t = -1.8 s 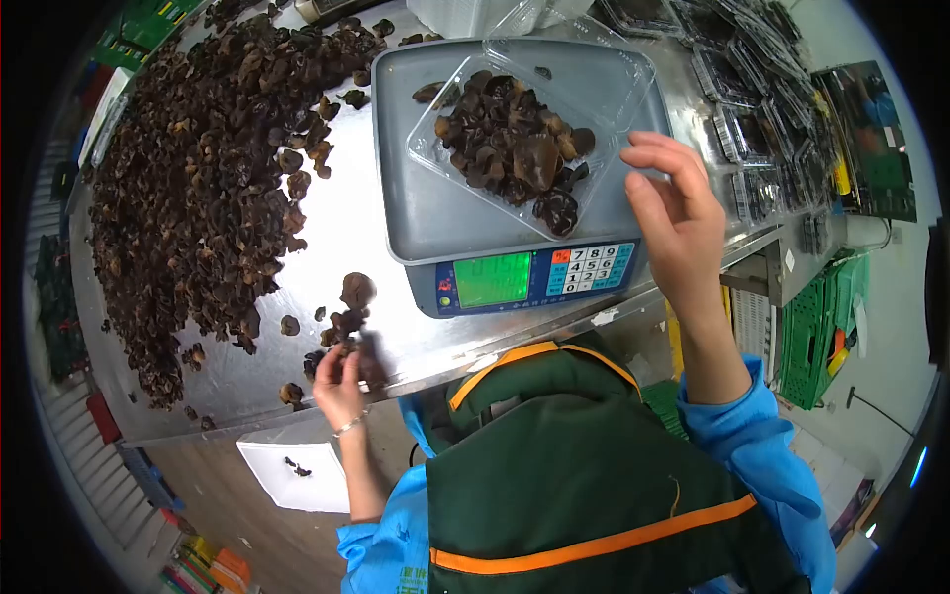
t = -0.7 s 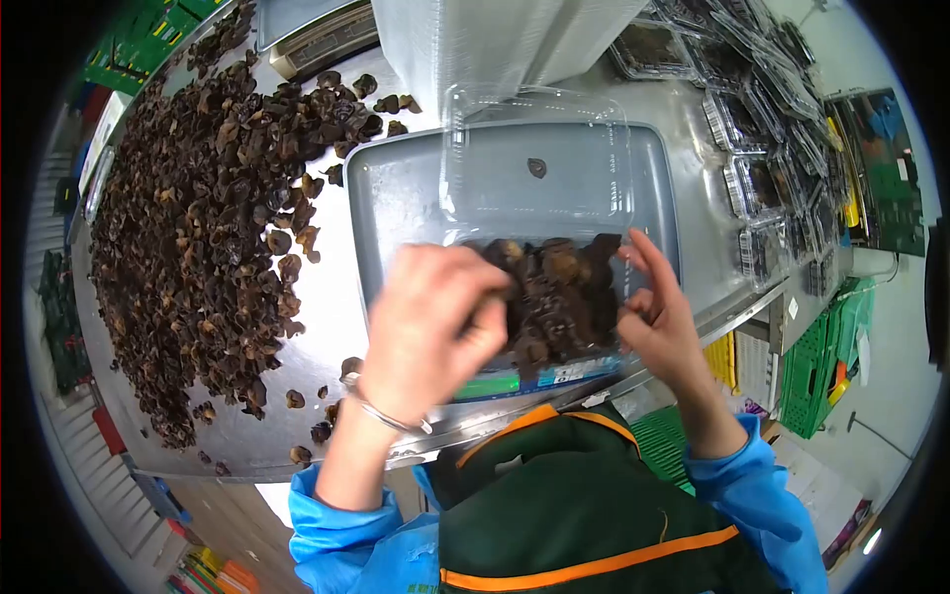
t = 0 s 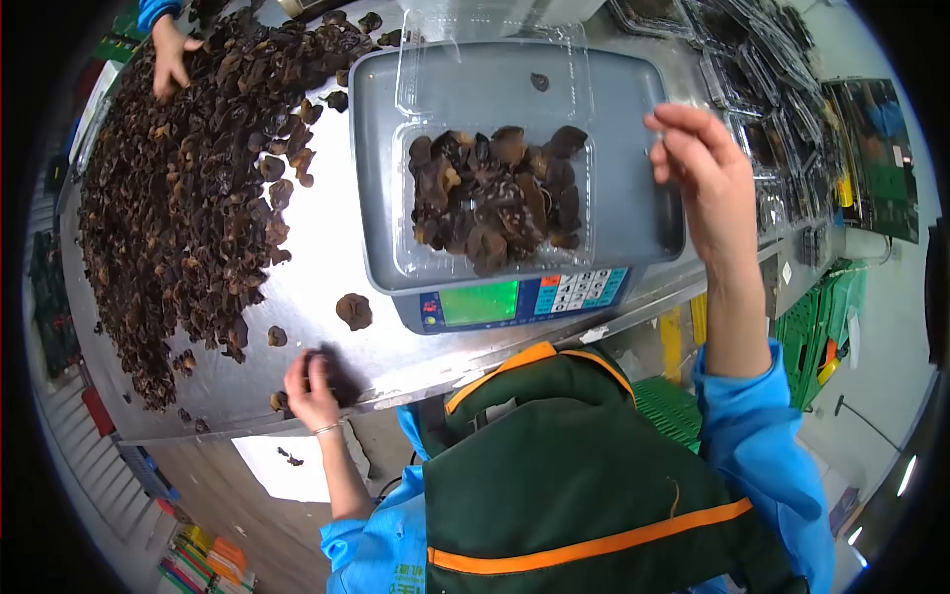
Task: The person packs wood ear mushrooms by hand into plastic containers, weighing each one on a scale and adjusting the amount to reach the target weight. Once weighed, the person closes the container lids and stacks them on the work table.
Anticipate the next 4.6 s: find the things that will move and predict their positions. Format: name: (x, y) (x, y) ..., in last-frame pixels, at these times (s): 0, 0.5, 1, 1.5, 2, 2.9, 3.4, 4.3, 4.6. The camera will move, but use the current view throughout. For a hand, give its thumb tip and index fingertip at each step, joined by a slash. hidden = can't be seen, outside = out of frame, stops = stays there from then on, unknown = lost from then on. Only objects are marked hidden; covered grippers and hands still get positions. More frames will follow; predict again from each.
clear plastic clamshell container: (494, 196) (494, 196) (494, 196) (496, 200) (751, 124) hidden hidden hidden hidden
clear plastic clamshell container: hidden hidden hidden hidden hidden (586, 99) (533, 193) (521, 193) (521, 193)
handful of wood ear mushrooms: hidden hidden hidden hidden hidden hidden hidden (280, 174) (520, 192)
left hand: (316, 358)/(307, 351) (463, 230)/(449, 184) (234, 276)/(178, 264) (407, 275)/(411, 280) (737, 122)/(759, 87) (704, 265)/(736, 211) (242, 339)/(185, 338) (234, 278)/(199, 152) (495, 257)/(508, 146)
right hand: (674, 131)/(658, 108) (565, 231)/(556, 204) (634, 74)/(635, 80) (588, 272)/(587, 244) (795, 162)/(773, 145) (710, 143)/(703, 109) (477, 138)/(480, 69) (226, 107)/(260, 122) (554, 216)/(554, 166)

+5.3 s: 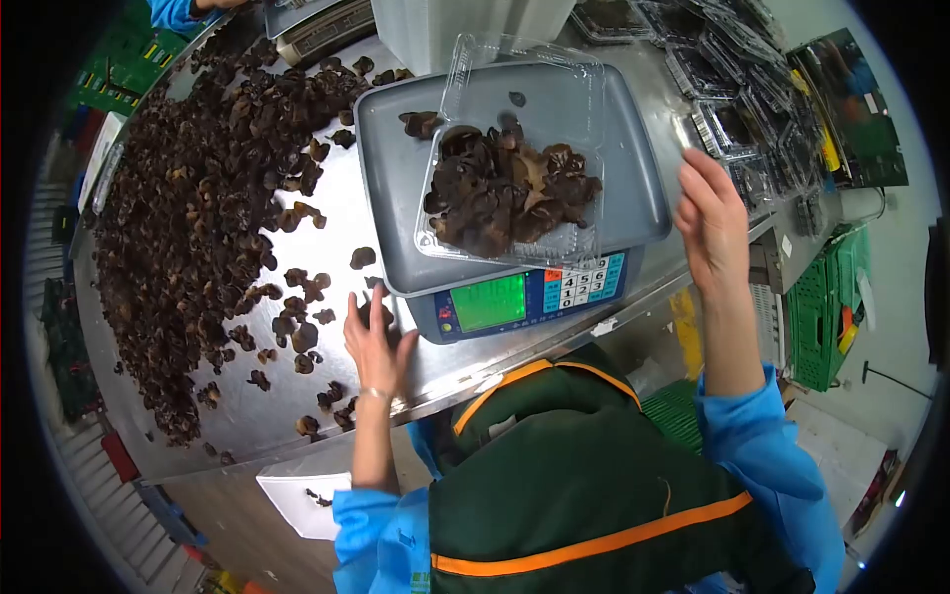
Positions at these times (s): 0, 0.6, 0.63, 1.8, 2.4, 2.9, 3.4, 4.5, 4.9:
handful of wood ear mushrooms: (508, 190) (508, 190) (508, 190) (508, 190) (515, 176) (511, 189) (509, 185) (516, 166) (512, 176)
left hand: (410, 334)/(379, 291) (340, 334)/(331, 319) (333, 317)/(323, 300) (343, 176)/(329, 149) (443, 214)/(441, 223) (464, 248)/(442, 232) (150, 303)/(197, 322) (505, 226)/(527, 183) (452, 100)/(434, 19)
right hand: (683, 169)/(679, 154) (632, 180)/(627, 158) (626, 184)/(625, 156) (637, 79)/(622, 80) (606, 203)/(608, 179) (612, 206)/(600, 202) (741, 214)/(731, 207) (574, 236)/(624, 157) (613, 209)/(621, 169)

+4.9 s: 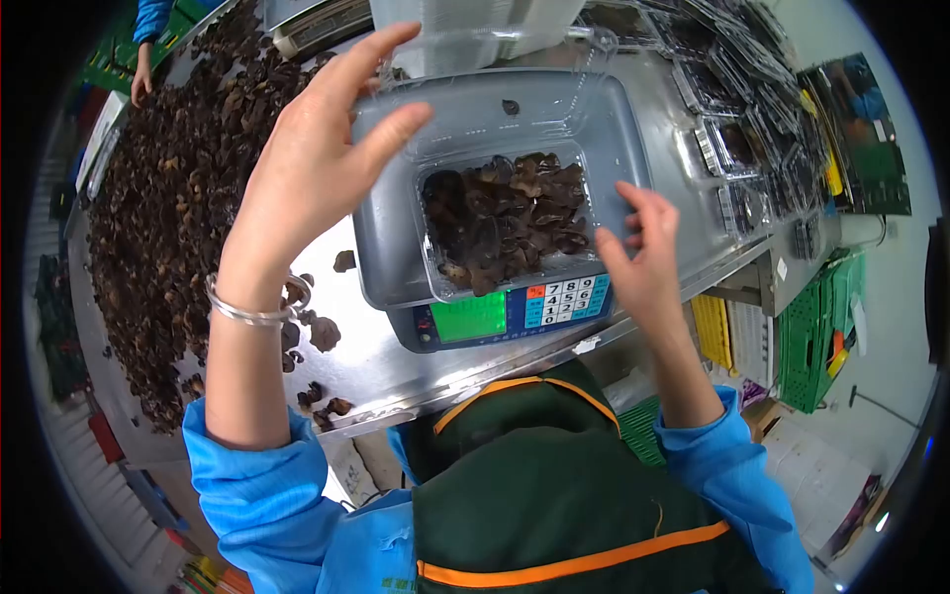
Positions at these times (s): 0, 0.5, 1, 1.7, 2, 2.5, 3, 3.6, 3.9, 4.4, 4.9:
clear plastic clamshell container: (508, 220) (489, 203) (489, 203) (489, 203) (489, 203) (489, 203) (489, 203) (489, 203) (489, 203) (504, 214) (504, 220)
single wood ear mushroom: hidden (437, 189) (454, 224) (466, 254) (470, 250) (476, 249) (489, 256) hidden hidden hidden hidden
left hand: (429, 116)/(415, 25) (390, 158)/(384, 106) (453, 253)/(449, 209) (463, 272)/(470, 224) (462, 268)/(468, 227) (458, 277)/(451, 238) (473, 282)/(465, 250) (369, 261)/(351, 234) (372, 324)/(354, 292) (329, 333)/(320, 324) (427, 295)/(423, 282)
right hand: (601, 232)/(613, 190) (456, 203)/(453, 188) (472, 223)/(465, 216) (486, 252)/(485, 245) (492, 257)/(490, 245) (495, 251)/(490, 225) (499, 266)/(485, 240) (603, 192)/(595, 172) (661, 143)/(650, 145) (535, 62)/(556, 64) (590, 257)/(590, 236)

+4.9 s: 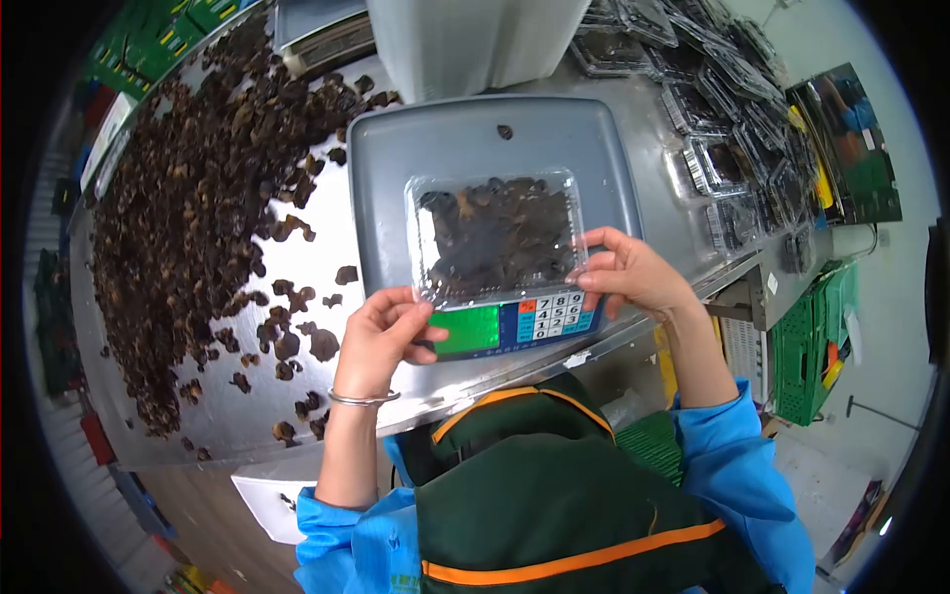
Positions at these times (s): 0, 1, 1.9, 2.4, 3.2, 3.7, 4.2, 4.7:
clear plastic clamshell container: hidden hidden (540, 219) (511, 237) stops
handful of wood ear mushrooms: hidden hidden hidden hidden (383, 182) (518, 224) stops
left hand: (424, 305)/(420, 293) outside (286, 347)/(242, 337) (186, 317)/(155, 306) (314, 233)/(310, 138) (499, 268)/(525, 202) (296, 362)/(288, 333) (363, 178)/(352, 142)
right hand: (576, 270)/(577, 252) (772, 80)/(756, 72) (551, 154)/(556, 111) (240, 194)/(278, 166) (347, 114)/(337, 146) (602, 208)/(587, 185) (689, 191)/(672, 181) (555, 140)/(547, 122)

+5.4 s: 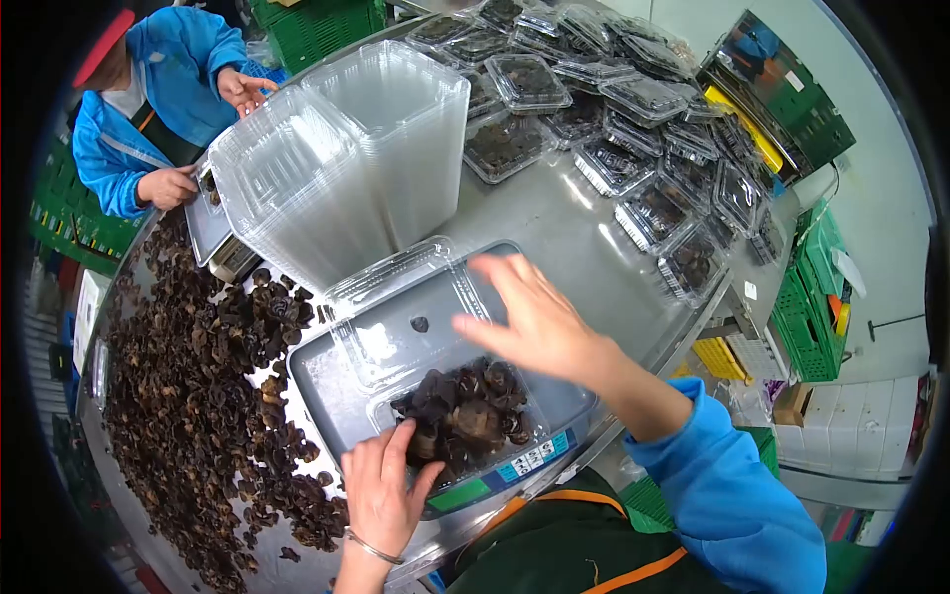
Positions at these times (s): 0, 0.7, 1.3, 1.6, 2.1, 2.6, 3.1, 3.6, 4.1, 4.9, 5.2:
clear plastic clamshell container: (460, 413) (434, 432) (582, 261) (582, 261) (582, 261) (582, 261) (582, 261) (582, 261) (582, 261) hidden hidden
clear plastic clamshell container: (508, 146) (508, 146) (508, 146) (508, 146) (508, 146) (514, 156) (564, 143) (618, 176) (600, 163) (499, 136) hidden
clear plastic clamshell container: hidden hidden hidden hidden hidden hidden hidden hidden hidden (236, 126) (464, 370)
handful of wood ear mushrooms: (463, 413) (444, 434) (583, 260) (583, 260) (583, 260) (583, 260) (583, 260) (583, 260) (583, 260) hidden hidden
left hand: (433, 469)/(419, 429) (420, 501)/(407, 487) (330, 224)/(338, 123) (282, 195)/(285, 189) (252, 240)/(242, 211) (284, 233)/(278, 209) (407, 190)/(424, 152) (599, 267)/(632, 230) (373, 188)/(379, 100) (398, 214)/(399, 151) (492, 503)/(468, 478)
right hand: (462, 339)/(466, 281) (548, 440)/(538, 419) (663, 267)/(662, 250) (624, 220)/(618, 209) (556, 139)/(558, 151) (560, 166)/(562, 169) (610, 172)/(618, 173) (692, 230)/(692, 229) (650, 201)/(648, 195) (606, 271)/(578, 214) (529, 366)/(531, 322)

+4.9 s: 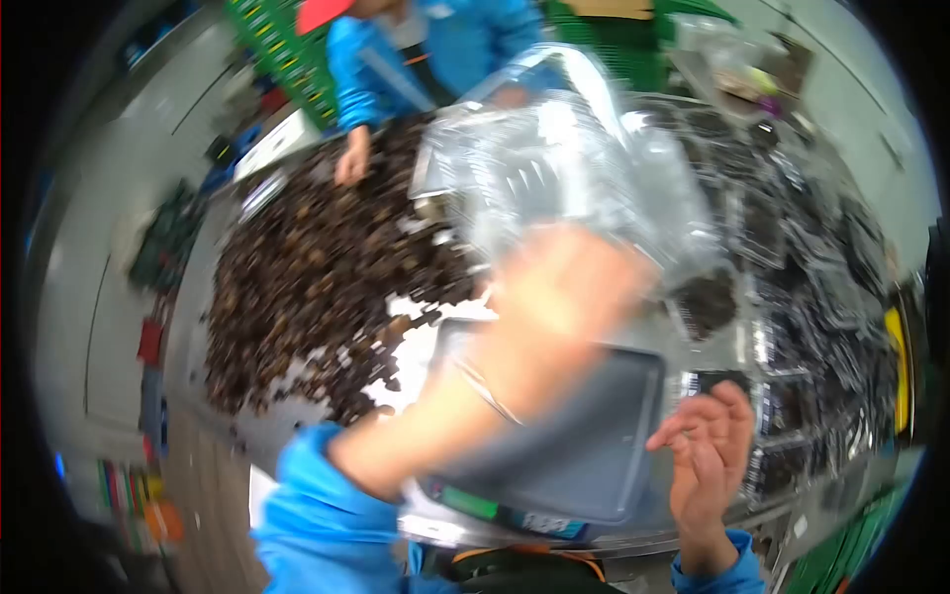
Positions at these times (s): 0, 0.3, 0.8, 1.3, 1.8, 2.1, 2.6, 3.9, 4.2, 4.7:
clear plastic clamshell container: (534, 171) (558, 427) (432, 428) (322, 392) stops
brown wood ear mushroom piece: hidden hidden hidden hidden (384, 334) (333, 336) (280, 377) hidden hidden hidden
clump of wood ear mushrooms: hidden hidden hidden hidden hidden hidden hidden (330, 356) (310, 372) (331, 362)
left hand: (606, 308)/(635, 271) (495, 526)/(502, 498) (339, 396)/(328, 373) (291, 334)/(278, 315) (305, 401)/(305, 392) (303, 405)/(300, 394) (276, 378)/(286, 370) (309, 425)/(302, 401) (305, 404)/(297, 378) (310, 387)/(305, 376)
right hand: (703, 438)/(716, 385) (604, 460)/(632, 430) (453, 407)/(471, 374) (332, 294)/(362, 287) (391, 328)/(388, 320) (331, 345)/(334, 335) (288, 365)/(295, 359) (336, 359)/(324, 339) (311, 387)/(309, 356) (338, 365)/(326, 343)

